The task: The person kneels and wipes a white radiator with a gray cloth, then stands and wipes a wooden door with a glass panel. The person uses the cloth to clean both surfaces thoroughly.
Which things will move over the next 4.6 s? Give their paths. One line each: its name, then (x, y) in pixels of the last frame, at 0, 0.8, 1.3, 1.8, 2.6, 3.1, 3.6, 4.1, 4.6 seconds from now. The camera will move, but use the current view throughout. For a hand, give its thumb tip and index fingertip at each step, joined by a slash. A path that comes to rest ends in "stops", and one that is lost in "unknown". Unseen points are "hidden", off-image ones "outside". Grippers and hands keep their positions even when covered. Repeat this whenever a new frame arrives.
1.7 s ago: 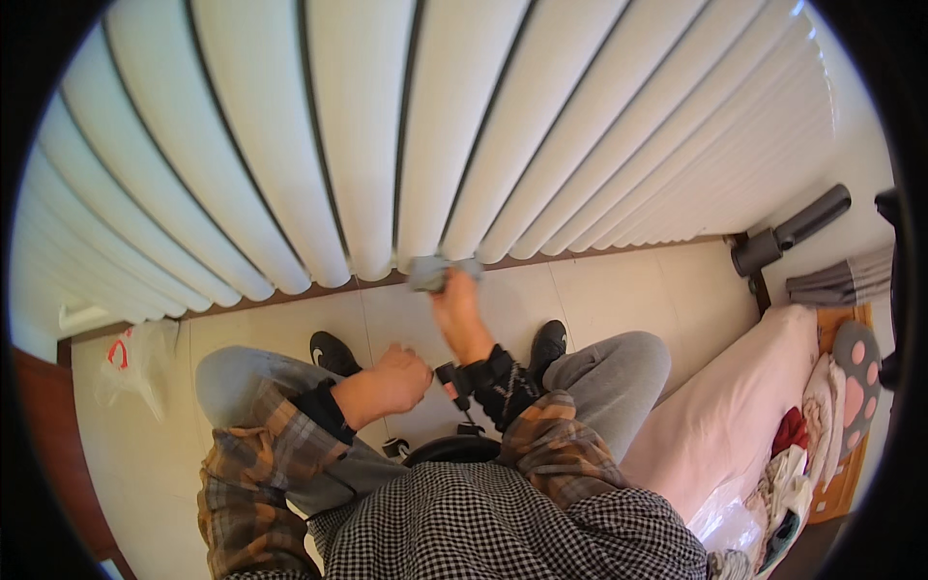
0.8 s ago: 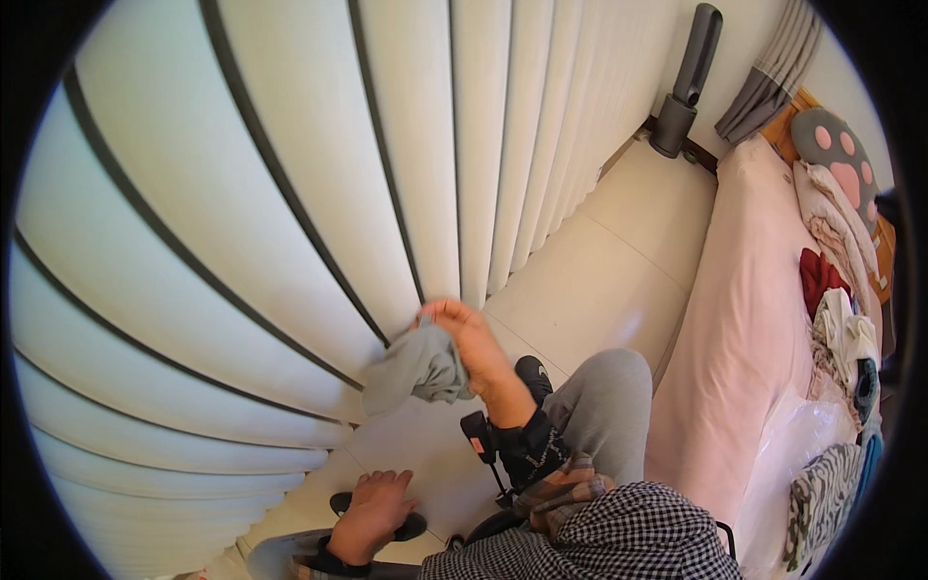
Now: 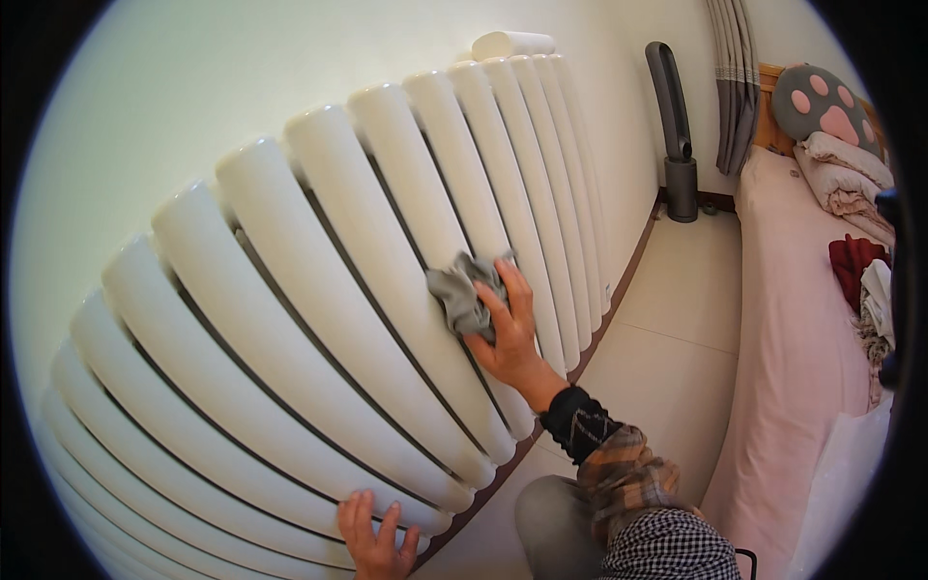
gray cloth: (467, 294) (458, 82) (513, 54) (597, 191) (604, 197) (619, 279) (587, 170) (605, 300) (600, 281)
left hand: (412, 529)/(395, 508) (374, 520)/(340, 507) (375, 519)/(346, 507) (378, 528)/(344, 515) (366, 536)/(330, 523) (367, 545)/(327, 537) (367, 540)/(327, 532) stops
right hand: (472, 322)/(480, 280) (465, 128)/(473, 93) (500, 92)/(510, 65) (588, 196)/(588, 180) (593, 207)/(593, 190) (607, 289)/(613, 275) (582, 202)/(583, 183) (590, 315)/(595, 296) (587, 305)/(593, 285)

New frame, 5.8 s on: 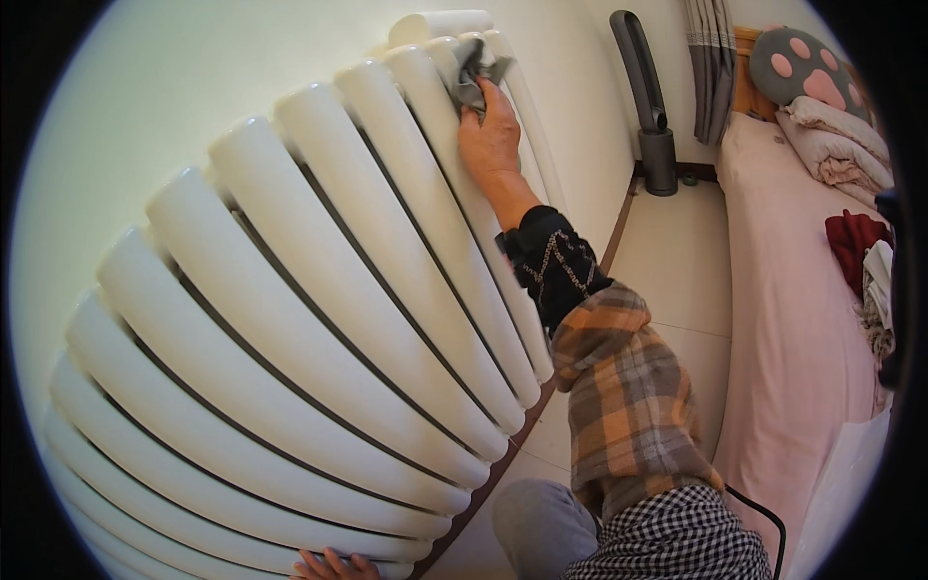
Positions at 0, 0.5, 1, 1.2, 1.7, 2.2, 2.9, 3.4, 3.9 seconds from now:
gray cloth: (476, 77) (479, 78) (513, 176) (552, 277) (440, 133) (568, 349) (593, 299) (547, 400) (441, 257)
left hand: (351, 555)/(320, 546) (351, 557)/(321, 548) (355, 557)/(325, 548) (359, 556)/(328, 547) (356, 561)/(326, 553) (340, 572)/(307, 563) outside/(298, 577) (357, 565)/(324, 559) (351, 531)/(325, 521)
right hand: (468, 109)/(480, 79) (481, 117)/(470, 89) (512, 218)/(504, 189) (538, 304)/(534, 276) (428, 186)/(439, 142) (548, 359)/(560, 351) (581, 303)/(591, 295) (534, 397)/(545, 382) (441, 308)/(428, 279)

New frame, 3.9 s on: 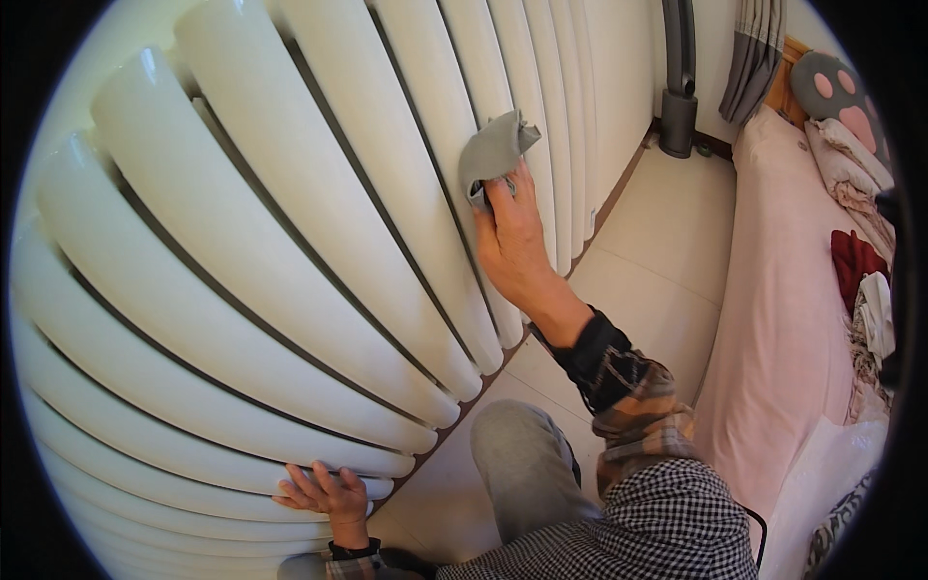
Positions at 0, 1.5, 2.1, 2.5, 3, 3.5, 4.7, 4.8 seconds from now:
gray cloth: (496, 152) outside (516, 268) (522, 292) (560, 306) (542, 312) (485, 379) (475, 378)
left hand: (342, 469)/(313, 458) (348, 460)/(325, 448) (349, 465)/(323, 455) (354, 472)/(328, 460) (359, 472)/(333, 463) (366, 471)/(350, 457) (380, 483)/(370, 470) (378, 483)/(369, 470)
right hand: (485, 211)/(478, 174) (410, 47)/outside (505, 297)/(497, 268) (504, 319)/(499, 295) (554, 302)/(555, 288) (541, 300)/(528, 296) (474, 383)/(485, 353) (464, 388)/(477, 353)

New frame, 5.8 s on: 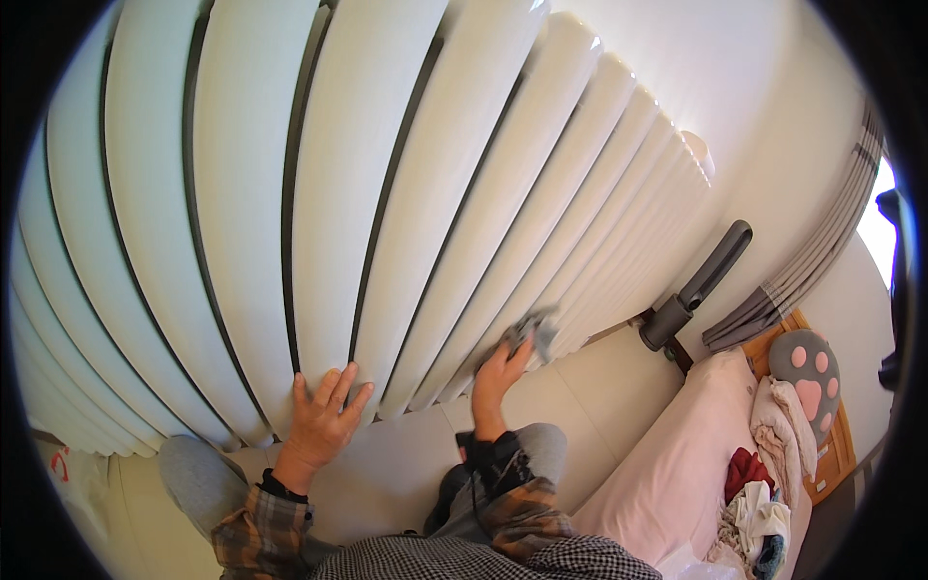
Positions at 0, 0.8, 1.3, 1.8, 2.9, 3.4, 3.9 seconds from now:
gray cloth: (525, 335) (611, 200) (449, 181) (339, 253) (541, 297) (538, 331) (422, 401)
right hand: (510, 340)/(533, 323) (567, 227)/(593, 195) (480, 207)/(467, 173) (372, 277)/(366, 259) (493, 315)/(513, 299) (507, 342)/(525, 328) (393, 409)/(411, 389)

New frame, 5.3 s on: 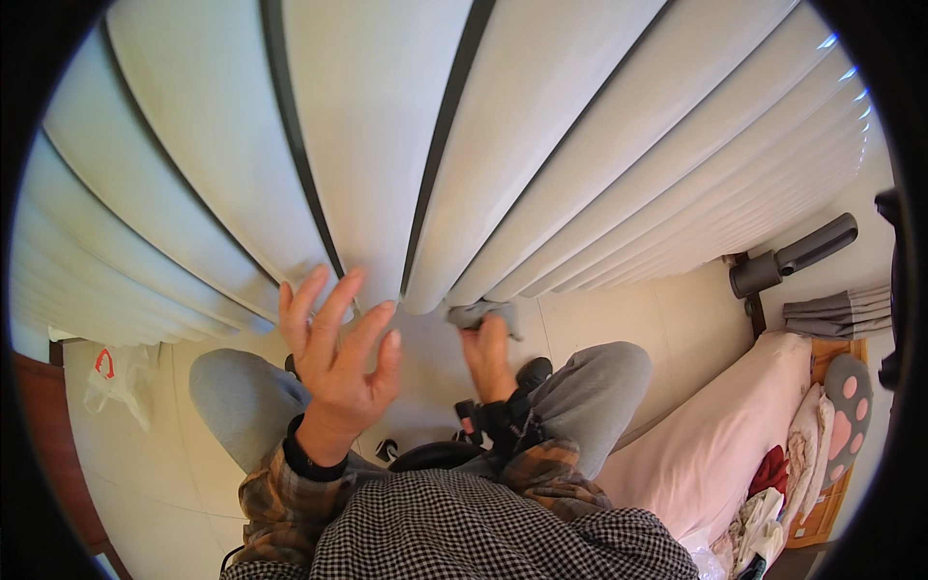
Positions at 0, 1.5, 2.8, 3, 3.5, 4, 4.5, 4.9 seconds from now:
gray cloth: (484, 315) (350, 381) hidden (624, 100) hidden hidden hidden (203, 179)
left hand: (381, 331)/(382, 310) (393, 419)/(340, 347) unknown
right hand: (479, 306)/(479, 289) (403, 393)/(385, 335) (519, 354)/(510, 337) (514, 363)/(506, 346) (512, 369)/(505, 352) (501, 362)/(496, 349) (491, 369)/(487, 357) (486, 370)/(485, 353)

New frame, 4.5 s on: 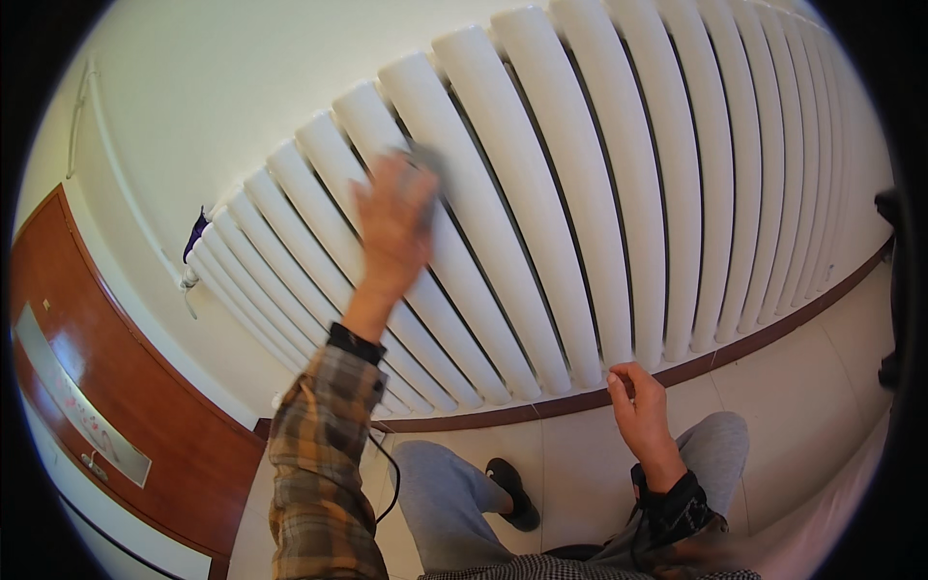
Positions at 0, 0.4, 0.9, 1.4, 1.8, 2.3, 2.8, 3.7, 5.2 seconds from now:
gray cloth: (420, 177) (449, 279) (488, 270) (507, 223) (561, 337) (607, 308) (643, 306) (599, 363) (539, 371)
left hand: (416, 213)/(423, 180) (458, 297)/(463, 265) (494, 294)/(492, 264) (520, 266)/(526, 230) (557, 350)/(582, 326) (601, 329)/(627, 313) (637, 334)/(659, 317) (590, 386)/(612, 372) (541, 386)/(555, 369)
right hand: (613, 376)/(613, 373) (610, 378)/(612, 371) (625, 368)/(625, 363) (639, 371)/(641, 364) (646, 371)/(649, 360) (658, 366)/(660, 357) (664, 369)/(666, 358) (649, 369)/(649, 363) (625, 375)/(628, 368)

